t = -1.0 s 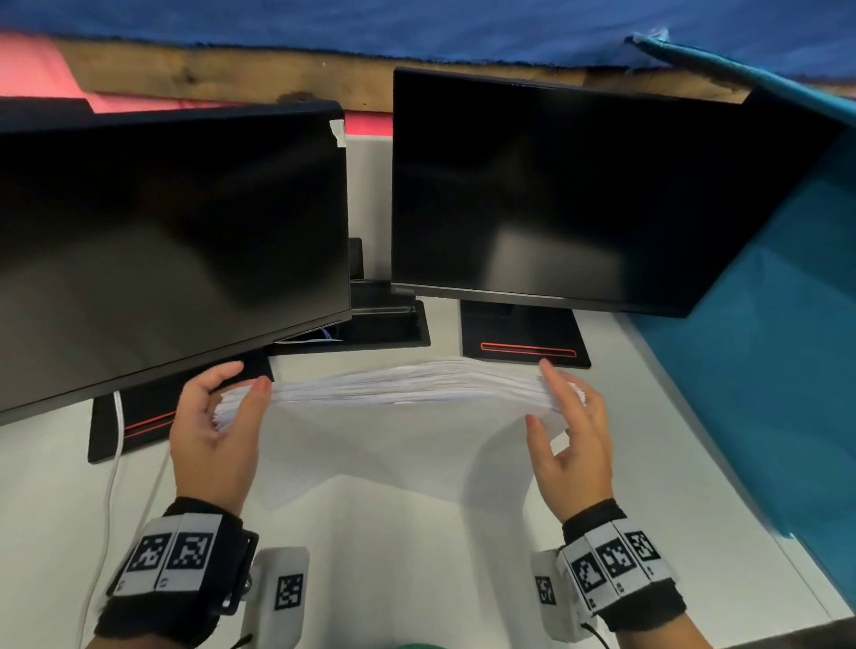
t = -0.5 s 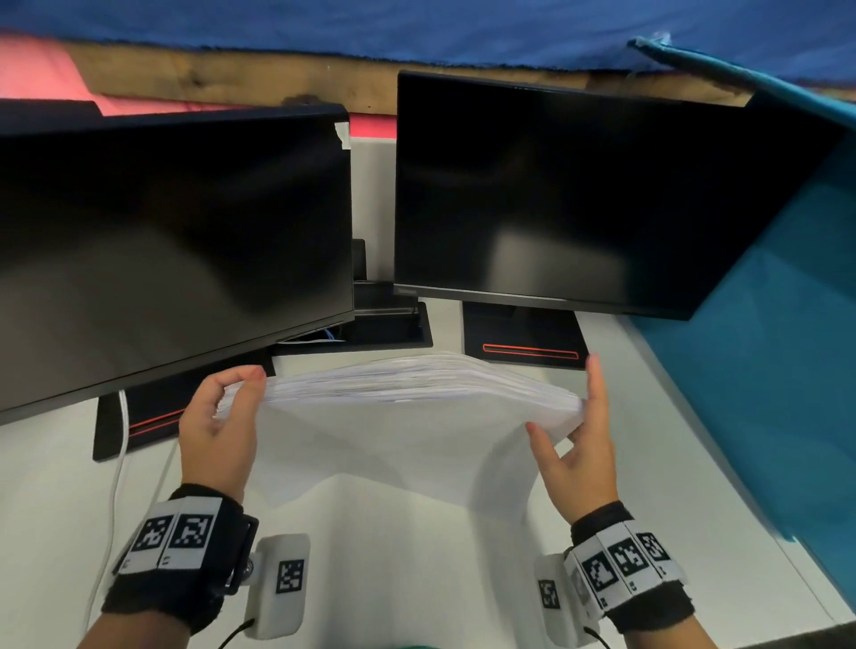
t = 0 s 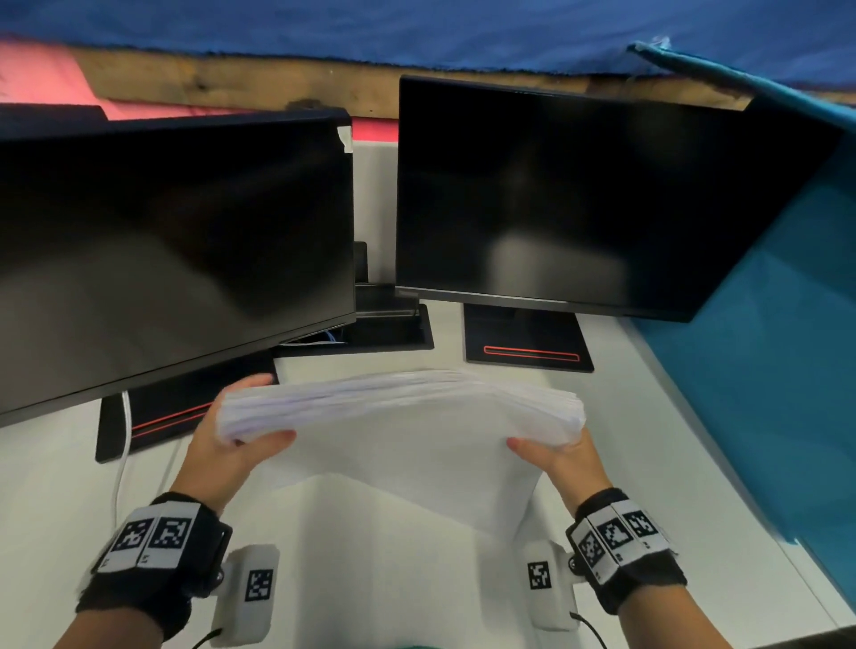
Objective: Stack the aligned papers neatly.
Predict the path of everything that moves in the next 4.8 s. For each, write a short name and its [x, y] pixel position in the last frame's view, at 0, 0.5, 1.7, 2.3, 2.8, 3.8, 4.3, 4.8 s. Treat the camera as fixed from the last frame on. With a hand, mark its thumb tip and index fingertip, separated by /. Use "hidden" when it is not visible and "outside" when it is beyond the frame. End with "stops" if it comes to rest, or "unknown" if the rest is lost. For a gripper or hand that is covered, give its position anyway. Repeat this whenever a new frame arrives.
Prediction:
stack of white paper: [404, 435] [402, 435] [406, 423] [385, 408] [439, 340] [413, 394] [414, 372] [411, 386]
left hand: [298, 438]/[281, 386] [296, 430]/[289, 415] [300, 446]/[298, 436] [282, 439]/[284, 422] [282, 449]/[296, 416] [333, 391]/[288, 315] [347, 356]/[312, 297] [329, 366]/[328, 324]
right hand: [506, 444]/[517, 414] [505, 440]/[516, 418] [504, 439]/[518, 432] [522, 408]/[590, 380] [506, 390]/[500, 352] [480, 379]/[537, 315] [500, 331]/[518, 297] [518, 319]/[520, 312]

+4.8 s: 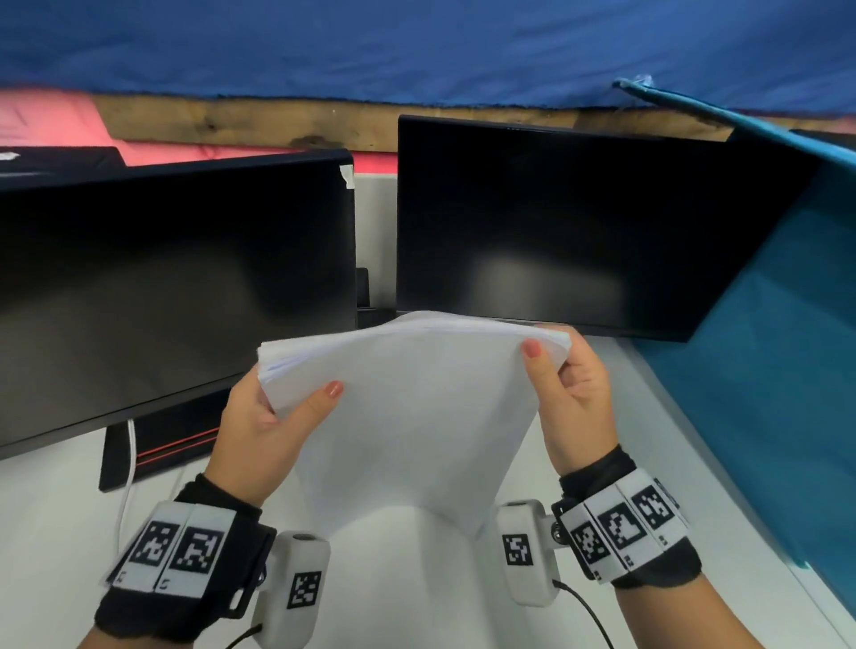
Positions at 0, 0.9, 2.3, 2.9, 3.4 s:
stack of white paper: [412, 412] [408, 411] [406, 454] [403, 525] [404, 528]
left hand: [332, 394]/[331, 352] [311, 370]/[306, 305] [329, 476]/[336, 475] [333, 530]/[325, 520] [335, 535]/[327, 539]
right hand: [515, 345]/[516, 338] [515, 378]/[523, 300] [479, 475]/[482, 455] [479, 526]/[482, 512] [475, 529]/[484, 529]

